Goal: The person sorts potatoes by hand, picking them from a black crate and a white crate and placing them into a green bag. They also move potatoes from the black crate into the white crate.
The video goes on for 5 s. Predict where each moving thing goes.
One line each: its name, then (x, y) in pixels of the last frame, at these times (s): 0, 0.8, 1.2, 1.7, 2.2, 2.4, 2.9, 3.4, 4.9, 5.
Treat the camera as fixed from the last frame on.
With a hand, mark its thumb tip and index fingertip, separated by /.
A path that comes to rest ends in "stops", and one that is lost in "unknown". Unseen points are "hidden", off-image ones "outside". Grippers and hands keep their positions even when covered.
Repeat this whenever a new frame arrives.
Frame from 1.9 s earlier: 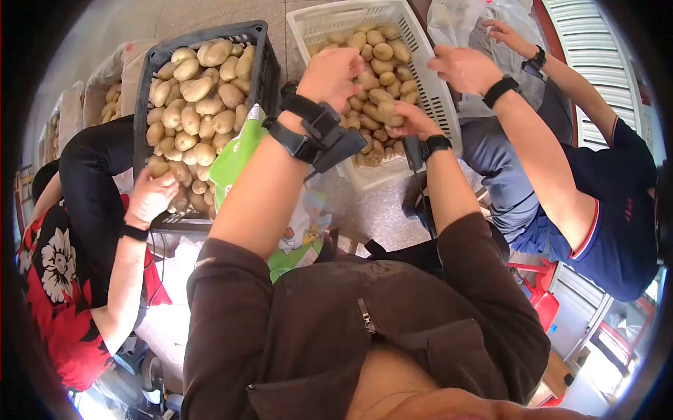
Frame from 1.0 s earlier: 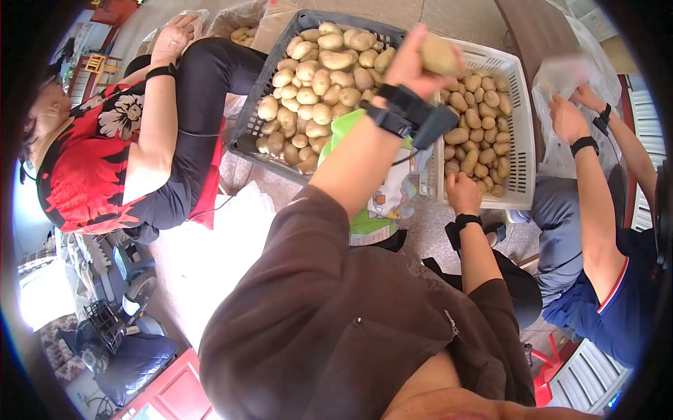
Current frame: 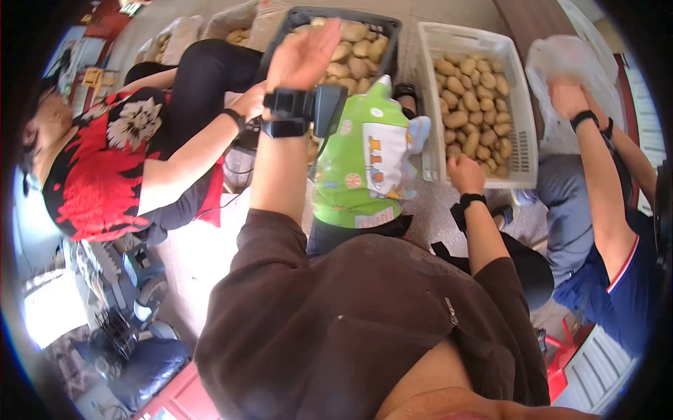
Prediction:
oblong tan potato: hidden hidden hidden hidden (476, 90) (463, 75) (389, 35) hidden hidden hidden
left hand: (302, 30)/(326, 23) (465, 53)/(468, 57) (469, 49)/(473, 53) (465, 48)/(469, 52) (482, 60)/(487, 74) (467, 52)/(468, 61) (375, 22)/(392, 22) (302, 47)/(319, 42) (465, 44)/(470, 48) (464, 43)/(468, 47)
right hand: (454, 157)/(460, 164) (457, 156)/(458, 160) (473, 132)/(475, 123) (469, 143)/(475, 139) (507, 119)/(509, 115) (466, 152)/(472, 151) (458, 160)/(463, 165) (458, 161)/(464, 167) (473, 124)/(477, 111) (471, 125)/(477, 115)

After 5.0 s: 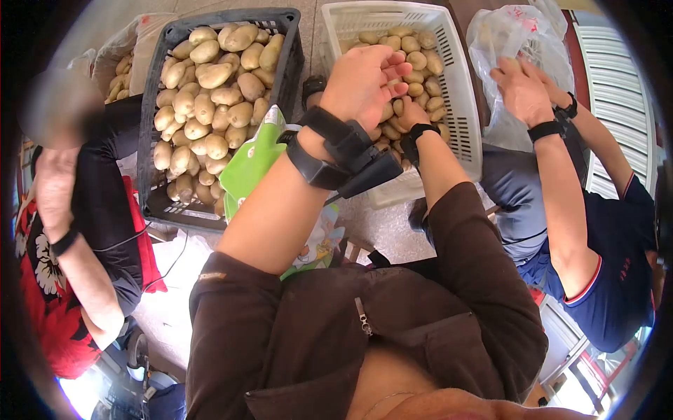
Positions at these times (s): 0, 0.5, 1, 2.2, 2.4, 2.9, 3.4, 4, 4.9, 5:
large long tan potato: hidden (437, 94) (412, 92) hidden hidden hidden hidden hidden hidden hidden
oblong brownish potato: hidden hidden hidden hidden hidden hidden hidden hidden (404, 101) (382, 81)
left hand: (390, 50)/(396, 53) (404, 65)/(401, 74) (412, 71)/(417, 70) (143, 155)/(150, 158) (189, 85)/(207, 108) (394, 59)/(387, 85) (395, 58)/(395, 64) (396, 55)/(397, 60) (413, 68)/(412, 77) (378, 42)/(383, 51)
right hand: (398, 117)/(404, 102) (462, 98)/(432, 101) (387, 173)/(391, 169) (379, 177)/(390, 177) (380, 177)/(390, 178) (381, 177)/(390, 179) (402, 124)/(407, 122) (401, 109)/(400, 121) (381, 179)/(387, 180) (380, 176)/(388, 178)

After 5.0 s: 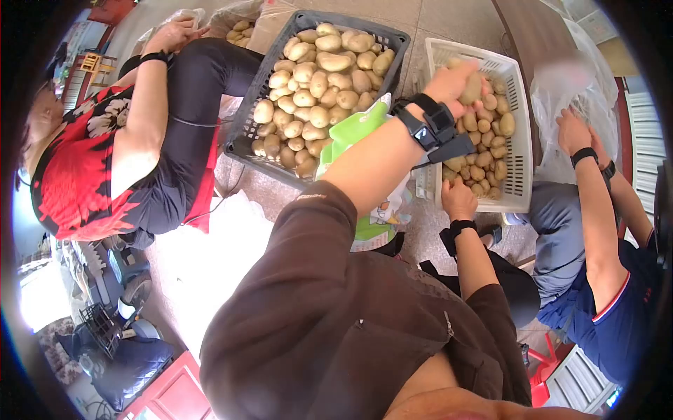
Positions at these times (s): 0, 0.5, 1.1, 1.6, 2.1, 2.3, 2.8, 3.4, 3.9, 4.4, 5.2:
oblong brownish potato: (471, 87) (298, 99) hidden hidden hidden hidden hidden hidden hidden hidden hidden
plump yellow potato: hidden hidden hidden hidden hidden hidden (494, 113) (475, 73) (287, 101) hidden hidden
left hand: (472, 61)/(474, 69) (306, 93)/(296, 91) (417, 26)/(425, 34) (468, 55)/(471, 71) (467, 53)/(473, 67) (466, 51)/(471, 65) (497, 93)/(501, 107) (461, 53)/(480, 70) (300, 95)/(290, 94) (336, 43)/(349, 40) (472, 71)/(475, 73)
right hand: (449, 181)/(454, 187) (451, 183)/(455, 190) (451, 185)/(454, 189) (449, 187)/(453, 188) (446, 156)/(446, 151) (445, 151)/(448, 146) (522, 136)/(516, 127) (451, 179)/(457, 185) (453, 181)/(458, 186) (452, 182)/(456, 186) (460, 173)/(461, 174)

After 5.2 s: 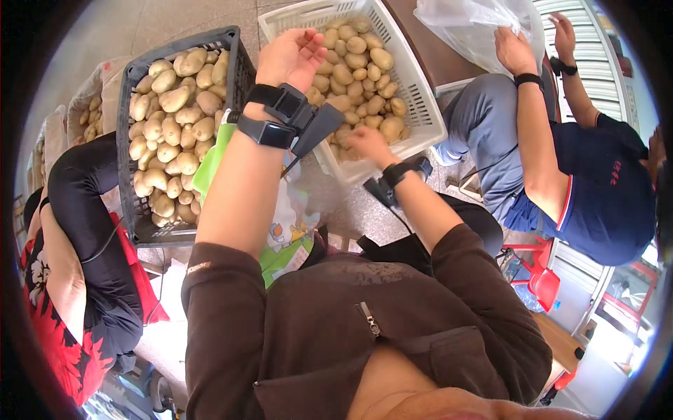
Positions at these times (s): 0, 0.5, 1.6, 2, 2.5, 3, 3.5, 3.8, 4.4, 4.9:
round tan potato: hidden hidden (366, 93) (358, 78) (262, 45) (170, 198) hidden hidden hidden hidden
small pale yellow potato: hidden (373, 72) (398, 57) (355, 49) (237, 21) hidden hidden hidden hidden hidden
left hand: (302, 31)/(307, 31) (301, 27)/(310, 29) (370, 46)/(378, 70) (350, 35)/(365, 52) (220, 21)/(251, 15) (154, 186)/(166, 183) (162, 215)/(166, 208) (210, 218)/(204, 207) (218, 211)/(211, 207) (217, 213)/(208, 208)
right hand: (351, 137)/(353, 136) (366, 73)/(380, 72) (390, 64)/(395, 38) (363, 125)/(369, 108) (339, 147)/(348, 149) (343, 147)/(350, 151) (344, 147)/(351, 150) (347, 152)/(350, 154) (333, 181)/(347, 172) (325, 181)/(343, 169)

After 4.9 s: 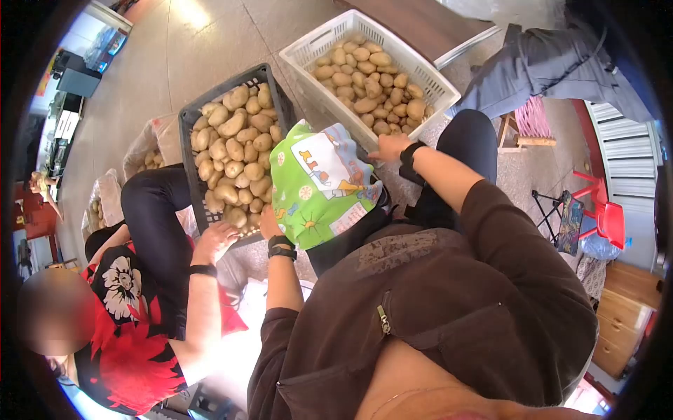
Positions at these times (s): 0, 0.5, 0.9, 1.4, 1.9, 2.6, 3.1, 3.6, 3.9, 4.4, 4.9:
elongated tan potato: hidden hidden hidden hidden (360, 65) (389, 132) (385, 171) (400, 200) (390, 205) (246, 193) hidden
oval brown potato: hidden hidden hidden (355, 77) (374, 77) (404, 150) (408, 182) (417, 152) (393, 175) hidden hidden
left hand: (286, 206)/(278, 205) (286, 204)/(279, 205) (285, 207)/(278, 206) (284, 204)/(277, 204) (284, 204)/(278, 208) (290, 167)/(288, 159) (376, 143)/(390, 148) (408, 177)/(407, 171) (382, 167)/(395, 167) (228, 184)/(241, 177) (222, 181)/(231, 173)
right hand: (371, 155)/(384, 145) (356, 97)/(364, 94) (362, 83)/(361, 70) (354, 85)/(359, 72) (369, 61)/(360, 67) (397, 130)/(388, 132) (393, 160)/(385, 174) (415, 135)/(413, 137) (394, 163)/(386, 157) (393, 173)/(384, 172) (400, 154)/(397, 153)

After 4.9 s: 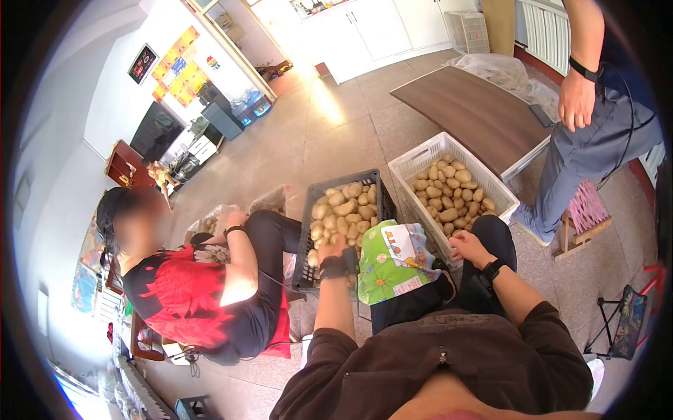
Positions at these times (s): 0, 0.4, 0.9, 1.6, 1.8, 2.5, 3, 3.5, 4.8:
left hand: (326, 237)/(334, 235) (414, 220)/(420, 224) (384, 204)/(389, 205) (386, 195)/(403, 197) (387, 194)/(404, 196) (388, 190)/(406, 193) (390, 190)/(407, 193) (390, 191)/(407, 194) (387, 195)/(404, 194)
right hand: (450, 240)/(451, 242) (446, 245)/(448, 245) (432, 204)/(435, 203) (462, 170)/(469, 164) (465, 175)/(469, 164) (461, 183)/(464, 169) (457, 189)/(460, 176) (459, 204)/(461, 194) (400, 197)/(394, 197)

